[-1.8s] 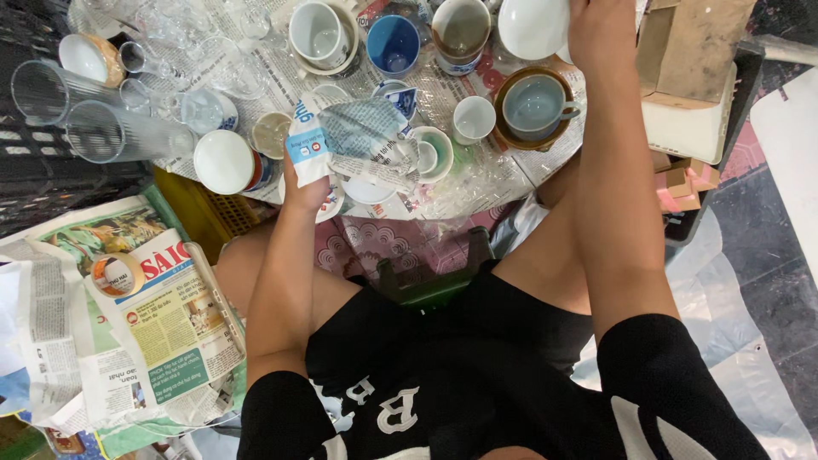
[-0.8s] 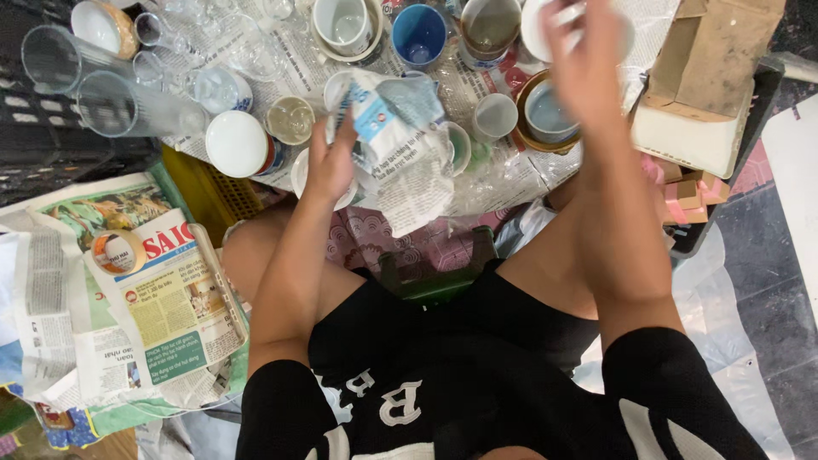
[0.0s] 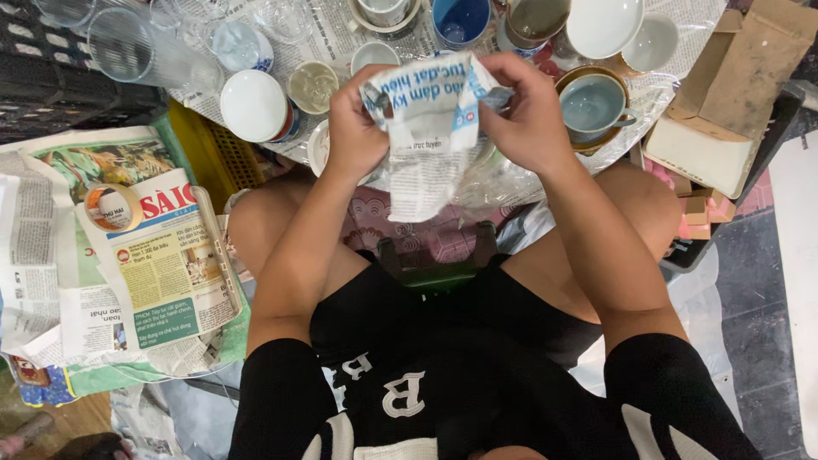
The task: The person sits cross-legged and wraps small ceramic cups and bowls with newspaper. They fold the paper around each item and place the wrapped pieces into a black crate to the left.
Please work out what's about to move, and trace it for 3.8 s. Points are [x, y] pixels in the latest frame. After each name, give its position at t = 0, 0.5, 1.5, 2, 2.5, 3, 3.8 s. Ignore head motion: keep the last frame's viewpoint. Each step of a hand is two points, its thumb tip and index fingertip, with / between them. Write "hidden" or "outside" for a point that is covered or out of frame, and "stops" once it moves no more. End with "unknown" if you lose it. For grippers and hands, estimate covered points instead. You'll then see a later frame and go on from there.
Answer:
small newspaper sheet with blue headline: [429, 125] [437, 123] [436, 138] [450, 119] [447, 118] [437, 131] [439, 121]
left hand: [423, 126]/[411, 84] [412, 129]/[410, 124] [413, 137]/[417, 125] [403, 163]/[428, 108] [427, 130]/[429, 109] [403, 121]/[430, 115] [411, 125]/[424, 116]
right hand: [476, 101]/[472, 67] [529, 92]/[476, 68] [472, 123]/[456, 111] [467, 119]/[471, 65] [452, 139]/[468, 61] [448, 135]/[439, 107] [451, 140]/[438, 99]

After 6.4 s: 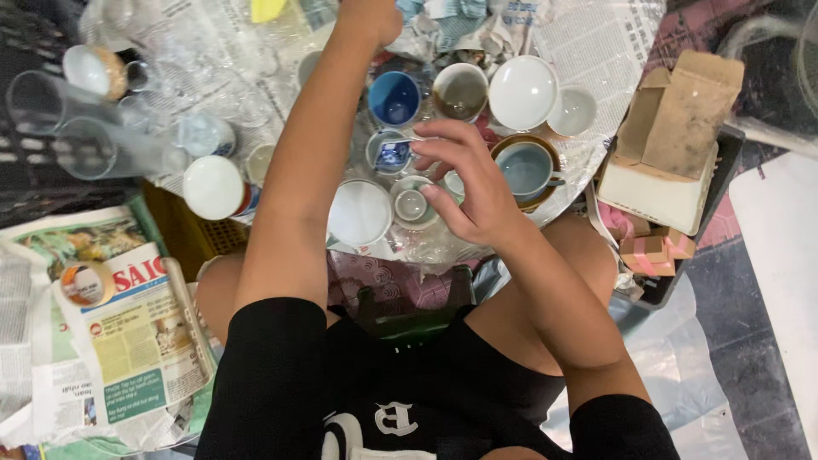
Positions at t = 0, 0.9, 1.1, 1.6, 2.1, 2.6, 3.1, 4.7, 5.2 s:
large crumpled newspaper with pale blue panel: [463, 20] [368, 76] [390, 156] [385, 138] [403, 136] [410, 142] [371, 136] [567, 59] [542, 61]
right hand: [424, 185]/[418, 146] [427, 156]/[455, 90] [419, 156]/[428, 106] [415, 160]/[414, 122] [472, 115]/[443, 100] [479, 116]/[444, 106] [474, 120]/[441, 116] [671, 63]/[649, 27] [649, 55]/[613, 33]

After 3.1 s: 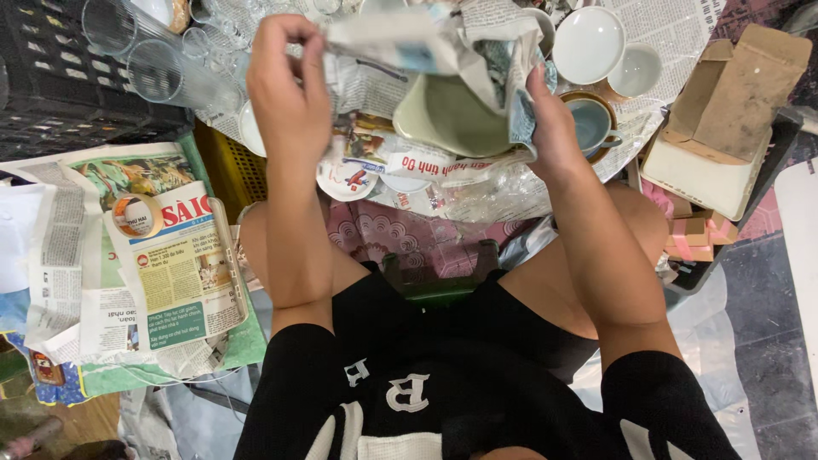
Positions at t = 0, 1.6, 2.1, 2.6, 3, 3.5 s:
large crumpled newspaper with pale blue panel: [441, 70] [637, 25] [612, 24] [532, 19] [364, 63] [350, 115]
right hand: [543, 69]/[504, 68] [758, 25]/outside [736, 14]/outside [675, 8]/outside [464, 98]/[511, 44] [454, 172]/[439, 149]

